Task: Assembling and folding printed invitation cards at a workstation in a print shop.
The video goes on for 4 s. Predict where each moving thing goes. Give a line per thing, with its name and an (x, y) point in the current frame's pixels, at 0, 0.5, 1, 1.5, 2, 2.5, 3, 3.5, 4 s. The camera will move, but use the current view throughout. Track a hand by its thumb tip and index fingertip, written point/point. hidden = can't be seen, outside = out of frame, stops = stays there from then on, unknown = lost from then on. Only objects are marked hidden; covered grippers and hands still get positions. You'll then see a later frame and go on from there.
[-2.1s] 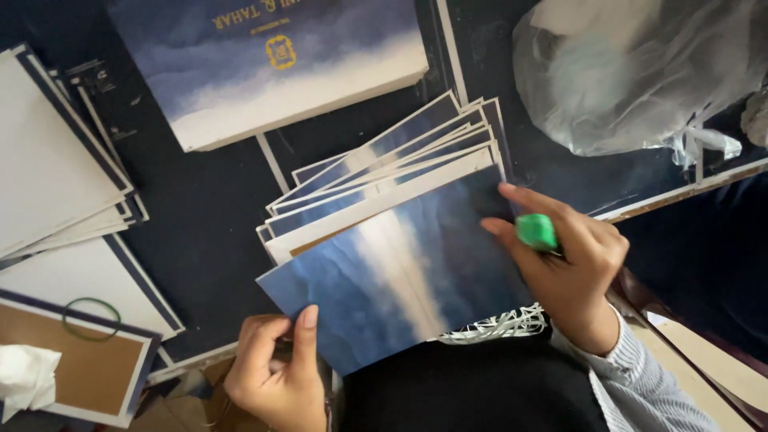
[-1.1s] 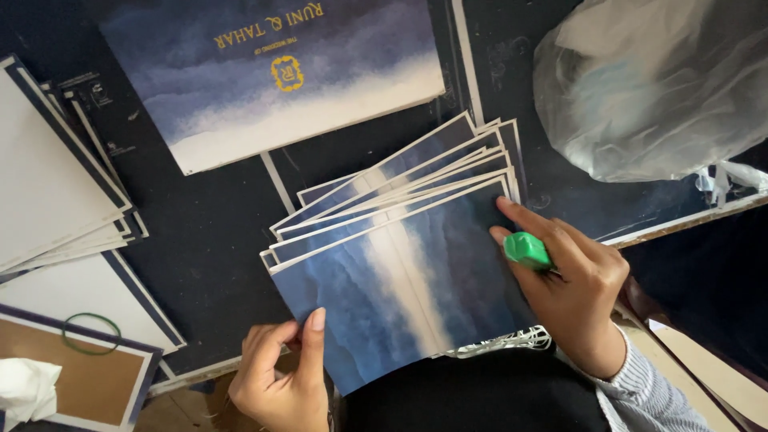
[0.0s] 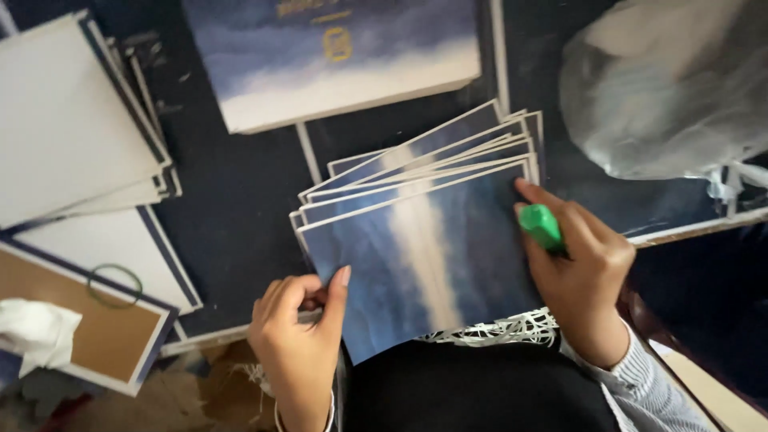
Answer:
green plastic lighter-like tool: (541, 227) (536, 220) (612, 230) (582, 238) (514, 309) (553, 339) (507, 357) (402, 215) (300, 299)
left hand: (344, 270)/(327, 299) (344, 272)/(328, 297) (335, 264)/(319, 292) (331, 266)/(318, 294) (331, 261)/(316, 290) (338, 259)/(307, 297) (369, 315)/(321, 302) (370, 351)/(322, 328) (333, 390)/(278, 325)
right hand: (524, 209)/(523, 187) (526, 211)/(521, 183) (544, 257)/(540, 236) (526, 268)/(554, 275) (499, 319)/(509, 307) (574, 385)/(548, 317) (573, 357)/(514, 349) (444, 211)/(405, 215) (361, 276)/(293, 290)

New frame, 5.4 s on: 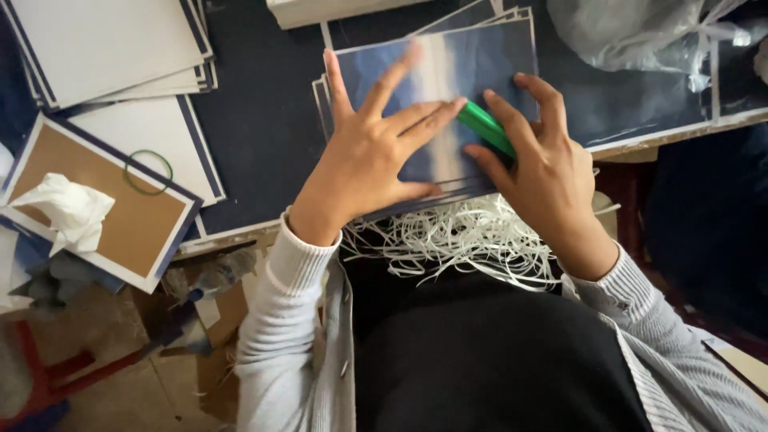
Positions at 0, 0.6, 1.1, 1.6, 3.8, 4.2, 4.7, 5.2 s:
green plastic lighter-like tool: (486, 127) (458, 129) (481, 66) outside (764, 138) (451, 115) (458, 100) (467, 153)
blue gatefold invitation card: (438, 118) (408, 128) (448, 113) (440, 118) (455, 107) hidden hidden hidden
blue gatefold invitation card: (108, 42) (108, 42) (108, 42) (108, 42) (108, 42) (108, 42) (114, 26) outside
brown cover board with white border: hidden hidden hidden hidden hidden (407, 91) (398, 106) (398, 106)
left hand: (447, 195)/(465, 99) (348, 192)/(322, 180) (372, 191)/(342, 177) (376, 193)/(327, 172) outside (293, 106)/(270, 92) (77, 64)/(20, 72) (191, 108)/(161, 62)
right hand: (467, 149)/(490, 97) (452, 152)/(498, 81) (607, 131)/(627, 96) (495, 23)/(519, 41) outside/(746, 87) (460, 130)/(452, 94) (454, 113)/(455, 94) (433, 139)/(444, 124)

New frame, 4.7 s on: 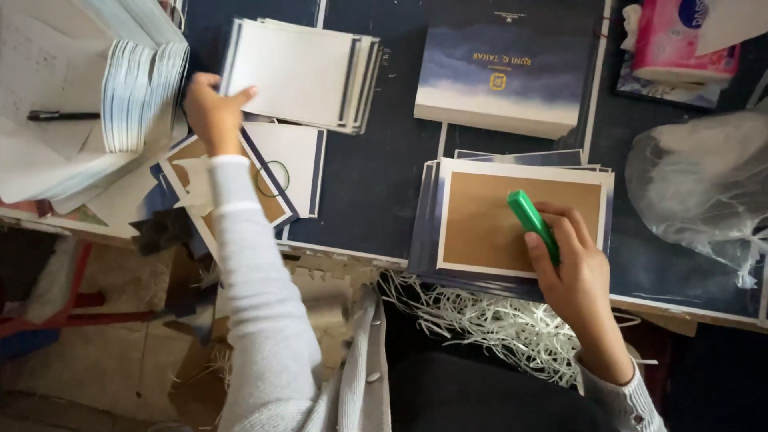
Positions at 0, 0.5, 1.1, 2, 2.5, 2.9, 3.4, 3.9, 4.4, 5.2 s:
green plastic lighter-like tool: (533, 224) (535, 271) (471, 327) (633, 370) (665, 429) (715, 293) (669, 298) (625, 303) (601, 261) (605, 253)
blue gatefold invitation card: (292, 74) (404, 82) (597, 248) (252, 163) (413, 286) (517, 305) (626, 295) (519, 239) (511, 219) (508, 218)
left hand: (255, 89)/(217, 82) (356, 167)/(347, 131) (489, 289)/(500, 256) (208, 191)/(185, 164) (288, 380)/(330, 360) (493, 279)/(516, 246) (455, 274)/(474, 255) (442, 249)/(415, 263) (438, 234)/(417, 254) (438, 232)/(419, 251)
right hand: (527, 233)/(531, 219) (510, 249)/(524, 243) (507, 306)/(502, 300) (592, 381)/(601, 383) outside/(607, 414) (629, 302)/(653, 274) (687, 323)/(708, 308) (594, 269)/(621, 239) (579, 242)/(596, 209) (577, 237)/(595, 206)

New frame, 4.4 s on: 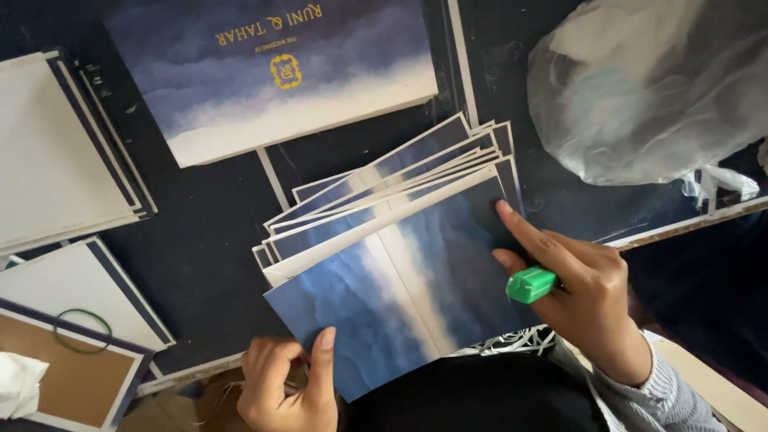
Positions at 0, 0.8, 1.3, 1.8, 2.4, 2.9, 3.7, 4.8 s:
green plastic lighter-like tool: (530, 284) (533, 270) (529, 268) (525, 266) (525, 263) (544, 246) (502, 252) (468, 229)
blue gatefold invitation card: (402, 286) (400, 284) (398, 276) (399, 277) (405, 273) (418, 277) (399, 274) (394, 258)
left hand: (326, 328)/(314, 362) (327, 320)/(317, 352) (325, 316)/(314, 358) (323, 312)/(314, 358) (328, 310)/(313, 350) (315, 316)/(315, 349) (313, 303)/(308, 338) unknown
right hand: (499, 252)/(506, 212) (495, 245)/(503, 204) (494, 243)/(501, 202) (495, 244)/(500, 203) (496, 243)/(500, 200) (505, 235)/(512, 192) (493, 247)/(491, 198) (480, 252)/(484, 184)

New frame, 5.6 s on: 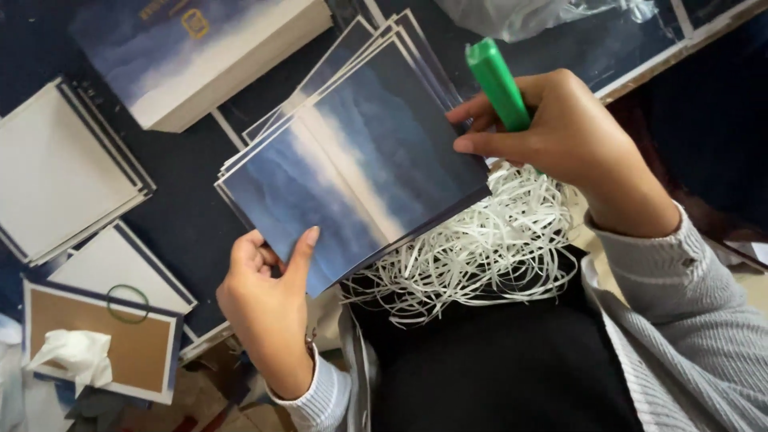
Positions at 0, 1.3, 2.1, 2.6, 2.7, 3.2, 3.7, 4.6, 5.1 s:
green plastic lighter-like tool: (499, 86) (456, 181) (254, 149) (392, 336) (386, 299) (499, 194) (366, 236) (297, 177) (345, 72)
blue gatefold invitation card: (350, 170) (348, 171) (358, 171) (358, 171) (358, 171) (343, 159) (383, 150) (365, 165) (358, 158)
left hand: (313, 232)/(270, 242) (328, 230)/(263, 256) (331, 272)/(294, 272) (283, 286)/(233, 265) (348, 275)/(272, 216) (372, 256)/(294, 182) (385, 219)/(379, 189) (331, 257)/(275, 229) (339, 269)/(309, 263)
right hand: (455, 148)/(456, 125) (466, 164)/(396, 171) (265, 148)/(198, 165) (393, 325)/(351, 337) (396, 313)/(374, 282) (475, 170)/(498, 166) (420, 260)/(386, 211) (329, 195)/(306, 155) (370, 121)/(350, 82)

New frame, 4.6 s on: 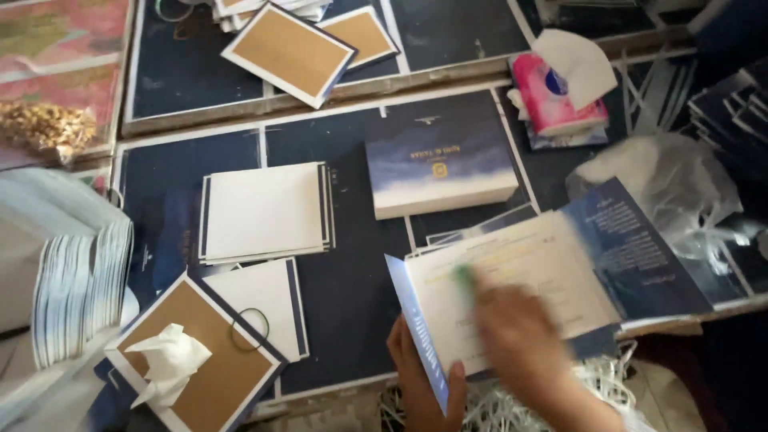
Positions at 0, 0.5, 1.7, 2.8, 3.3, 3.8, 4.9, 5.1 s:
green plastic lighter-like tool: (463, 280) (535, 229) (755, 261) hidden (536, 297) (590, 284) (530, 307) (527, 307)
blue gatefold invitation card: (516, 292) (475, 291) (506, 287) (507, 293) (507, 293) (507, 293) hidden hidden
brown cover board with handwriting: (289, 54) (289, 54) (289, 54) (289, 54) (315, 100) hidden (513, 282) (513, 285)
left hand: (456, 356)/(408, 316) (418, 383)/(398, 365) (522, 364)/(495, 289) (422, 178)/(389, 114) (411, 173)/(388, 99) unknown
right hand: (484, 302)/(479, 268) (539, 263)/(535, 235) outside/(763, 319) (728, 305)/(742, 304) (531, 310)/(535, 280) (571, 294)/(571, 272) (518, 303)/(514, 283) (521, 304)/(514, 282)

